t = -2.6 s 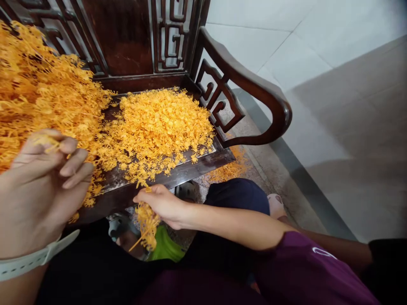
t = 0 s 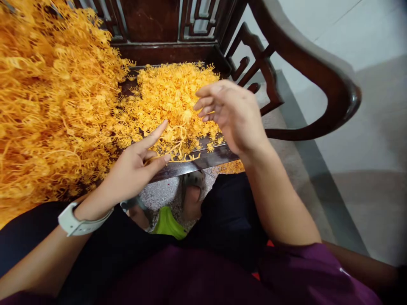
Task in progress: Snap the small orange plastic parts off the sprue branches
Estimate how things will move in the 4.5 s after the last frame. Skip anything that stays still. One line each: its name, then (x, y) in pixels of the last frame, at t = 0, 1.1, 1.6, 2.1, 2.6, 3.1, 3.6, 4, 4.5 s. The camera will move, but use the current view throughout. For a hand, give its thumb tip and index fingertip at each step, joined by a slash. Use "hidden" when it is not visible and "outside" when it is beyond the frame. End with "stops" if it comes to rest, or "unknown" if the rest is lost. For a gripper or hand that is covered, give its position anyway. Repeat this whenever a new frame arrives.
orange plastic sprue branch: (175, 148) (188, 168) (168, 149) (164, 147) (156, 166) (162, 161) (155, 164) (161, 180) (152, 184)
left hand: (170, 168)/(170, 128) (181, 169)/(172, 181) (175, 146)/(170, 160) (164, 150)/(167, 156) (162, 162)/(164, 172) (169, 159)/(168, 172) (163, 149)/(164, 168) (168, 166)/(164, 185) (159, 154)/(157, 179)
right hand: (214, 75)/(201, 100) (202, 73)/(206, 76) (196, 101)/(190, 102) (142, 138)/(165, 135) (161, 103)/(181, 128) (178, 100)/(188, 118) (187, 90)/(197, 108) (234, 44)/(227, 76) (184, 92)/(193, 88)

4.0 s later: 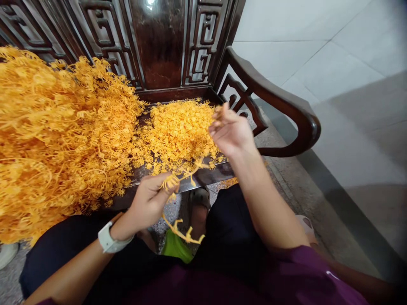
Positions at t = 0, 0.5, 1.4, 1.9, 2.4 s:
orange plastic sprue branch: (173, 188) (165, 193) (175, 214) (144, 188) (134, 170)
left hand: (179, 177)/(175, 194) (171, 170)/(169, 190) (181, 183)/(173, 207) (149, 158)/(156, 164) (123, 142)/(127, 149)
right hand: (217, 101)/(216, 116) (187, 127)/(193, 123) (224, 98)/(216, 114) (193, 123)/(193, 121) (155, 198)/(151, 178)

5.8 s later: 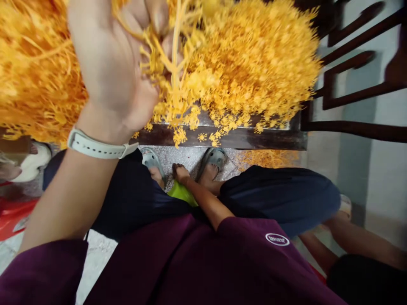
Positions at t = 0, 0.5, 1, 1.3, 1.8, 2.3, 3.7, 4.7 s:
orange plastic sprue branch: (177, 72) (195, 70) (204, 67) (200, 59) (221, 64) (248, 90) (308, 26) outside
left hand: outside outside/(184, 28) unknown

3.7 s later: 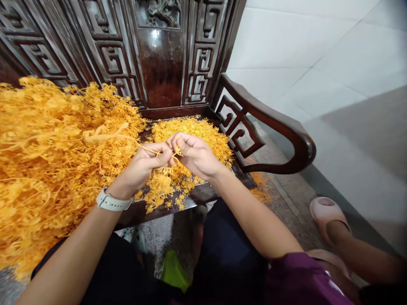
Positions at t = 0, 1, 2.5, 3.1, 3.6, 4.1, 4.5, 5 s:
orange plastic sprue branch: (114, 136) (98, 133) (48, 137) hidden hidden (53, 146) (138, 123) (125, 123)
orange plastic sprue branch: (165, 174) (159, 145) (148, 149) (98, 174) (57, 194) (130, 169) (147, 174) (163, 167)
left hand: (177, 152)/(171, 165) (147, 132)/(159, 128) (78, 130)/(121, 146) unknown
right hand: (175, 139)/(176, 150) (166, 135)/(168, 132) (163, 132)/(152, 156) (168, 213)/(174, 206) (147, 216)/(152, 211) (155, 152)/(155, 159) (156, 159)/(158, 152) (168, 145)/(171, 151)

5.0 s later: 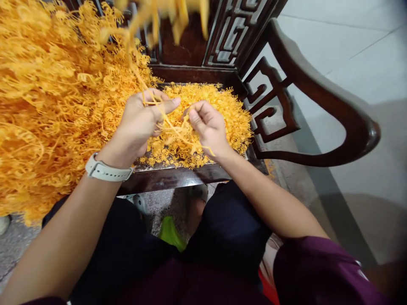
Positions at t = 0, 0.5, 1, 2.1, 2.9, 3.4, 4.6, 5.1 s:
orange plastic sprue branch: (134, 55) (108, 65) hidden hidden hidden hidden hidden hidden
orange plastic sprue branch: (178, 136) (200, 165) (143, 163) (161, 157) (146, 172) (131, 164) (103, 203) (89, 157)
left hand: (181, 98)/(167, 107) (202, 103)/(185, 123) (104, 94)/(103, 113) (133, 90)/(136, 120) (139, 103)/(145, 119) (94, 93)/(112, 115) (56, 116)/(72, 137) (36, 77)/(47, 95)
right hand: (189, 106)/(189, 117) (229, 75)/(219, 90) (202, 94)/(200, 96) (163, 120)/(172, 132) (222, 83)/(228, 81) (156, 141)/(160, 136) (226, 71)/(228, 76) (138, 151)/(141, 151)

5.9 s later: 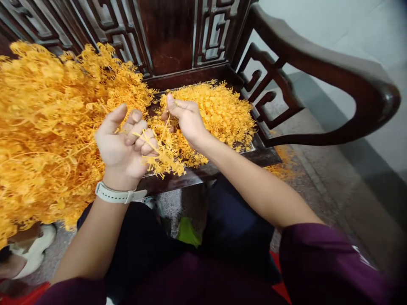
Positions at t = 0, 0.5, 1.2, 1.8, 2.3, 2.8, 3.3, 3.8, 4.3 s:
orange plastic sprue branch: hidden hidden hidden hidden hidden hidden hidden (63, 133) (28, 151)
orange plastic sprue branch: (162, 152) (145, 161) (84, 167) (115, 191) (112, 179) (120, 167) (153, 163) (155, 158) (137, 172)
left hand: (124, 106)/(132, 120) (113, 101)/(123, 114) (32, 107)/(31, 113) (100, 126)/(95, 137) (67, 122)/(67, 132) (61, 119)/(63, 132) (119, 113)/(116, 132) (131, 108)/(125, 128) (102, 119)/(100, 135)
right hand: (157, 86)/(165, 115) (181, 84)/(184, 81) (136, 164)/(146, 160) (162, 103)/(169, 107) (184, 95)/(191, 81) (128, 143)/(143, 138) (158, 109)/(167, 115) (162, 103)/(175, 109) unknown

